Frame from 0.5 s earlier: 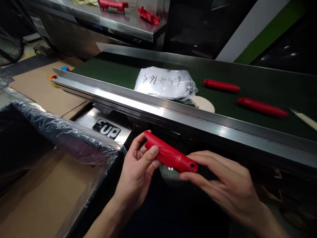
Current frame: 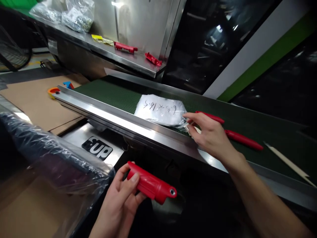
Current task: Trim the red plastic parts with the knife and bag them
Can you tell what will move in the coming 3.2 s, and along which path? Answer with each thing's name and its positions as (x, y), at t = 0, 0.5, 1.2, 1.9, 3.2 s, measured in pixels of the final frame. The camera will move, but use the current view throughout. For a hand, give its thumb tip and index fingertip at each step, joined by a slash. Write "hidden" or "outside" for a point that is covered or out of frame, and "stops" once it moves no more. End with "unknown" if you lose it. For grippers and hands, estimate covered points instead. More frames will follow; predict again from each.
red plastic handle part: (151, 184) (136, 194) (154, 170) (159, 184) (175, 203)
small clear plastic bag: hidden hidden (176, 129) (186, 189) (179, 201)
left hand: (141, 173)/(134, 165) (129, 180)/(130, 162) (167, 153)/(156, 154) (175, 187)/(169, 181) (170, 189)/(172, 194)
right hand: (188, 127)/(182, 124) (167, 119)/(168, 120) (178, 132)/(178, 137) (199, 195)/(196, 190) outside/(197, 228)

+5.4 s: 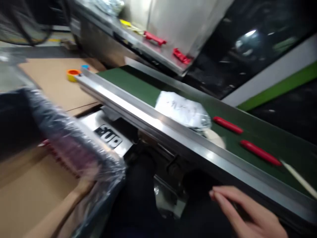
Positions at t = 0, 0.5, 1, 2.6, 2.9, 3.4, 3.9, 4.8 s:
red plastic handle part: (261, 153) (261, 153) (261, 153) (244, 212) (233, 217) (224, 208) (205, 192) (160, 209)
small clear plastic bag: hidden (220, 133) (249, 183) (218, 203) (212, 199) (210, 185) (192, 178) (165, 203)

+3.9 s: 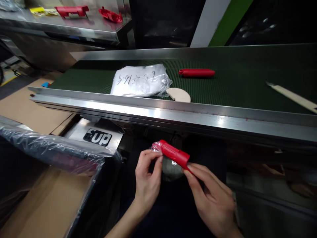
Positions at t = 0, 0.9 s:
red plastic handle part: (174, 154) (148, 180)
small clear plastic bag: (157, 147) (148, 175)
left hand: (160, 158)/(162, 156) (141, 173)/(143, 175)
right hand: (189, 176)/(186, 170) (159, 192)/(152, 192)

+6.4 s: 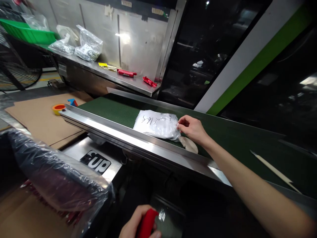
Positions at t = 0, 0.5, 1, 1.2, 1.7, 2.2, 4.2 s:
red plastic handle part: hidden hidden (153, 210) (165, 204) (172, 204) (194, 215) (167, 226)
small clear plastic bag: hidden hidden (183, 127) (185, 169) (189, 213) hidden (165, 229)
right hand: (178, 126)/(178, 125) (173, 130)/(172, 131) (188, 126)/(186, 125) (187, 177)/(186, 177) (195, 210)/(190, 217) (204, 211)/(198, 212) outside

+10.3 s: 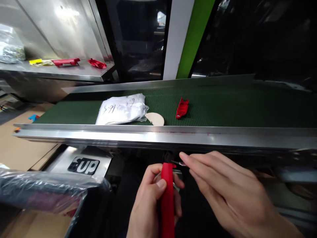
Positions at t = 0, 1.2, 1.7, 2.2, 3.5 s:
red plastic handle part: (167, 200) (160, 204) (153, 193) (152, 196) (155, 201)
cream-handled trimming knife: (182, 164) (175, 189) hidden hidden (180, 175)
left hand: (164, 176)/(171, 177) (156, 174)/(164, 175) (150, 164)/(156, 164) (156, 167)/(156, 165) (166, 189)/(172, 191)
right hand: (199, 175)/(182, 159) (192, 200)/(173, 190) unknown

